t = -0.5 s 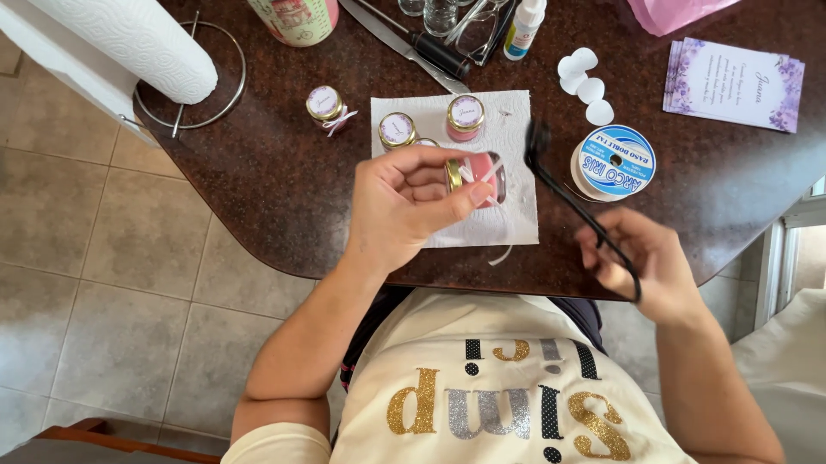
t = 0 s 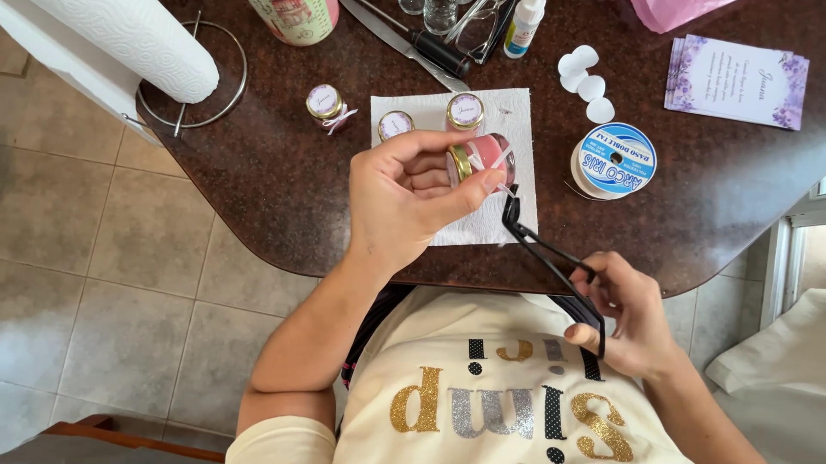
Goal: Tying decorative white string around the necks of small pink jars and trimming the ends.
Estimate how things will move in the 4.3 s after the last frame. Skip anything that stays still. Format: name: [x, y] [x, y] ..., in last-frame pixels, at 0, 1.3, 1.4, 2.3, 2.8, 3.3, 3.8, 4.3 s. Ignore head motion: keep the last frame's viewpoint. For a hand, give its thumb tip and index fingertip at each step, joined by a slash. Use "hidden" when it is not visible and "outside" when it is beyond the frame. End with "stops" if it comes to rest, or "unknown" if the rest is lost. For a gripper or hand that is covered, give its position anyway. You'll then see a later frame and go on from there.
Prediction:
small pink jar with gold lid and white bow: [481, 162] [477, 176] [477, 174] [466, 186] [446, 191] [294, 146] [295, 125] [295, 125]
black wick trimmer scissors: [556, 268] [571, 267] [571, 267] [620, 225] [585, 221] [580, 218] [589, 223] [587, 226]
left hand: [499, 178]/[479, 143] [495, 192]/[473, 155] [495, 192]/[471, 155] [475, 203]/[468, 171] [460, 206]/[447, 175] [316, 167]/[284, 138] [256, 100]/[177, 50] [468, 253]/[466, 244]
right hand: [572, 333]/[577, 286] [596, 328]/[602, 302] [597, 327]/[600, 303] [620, 274]/[624, 261] [597, 280]/[612, 254] [592, 275]/[611, 252] [606, 281]/[612, 243] [611, 247]/[642, 236]

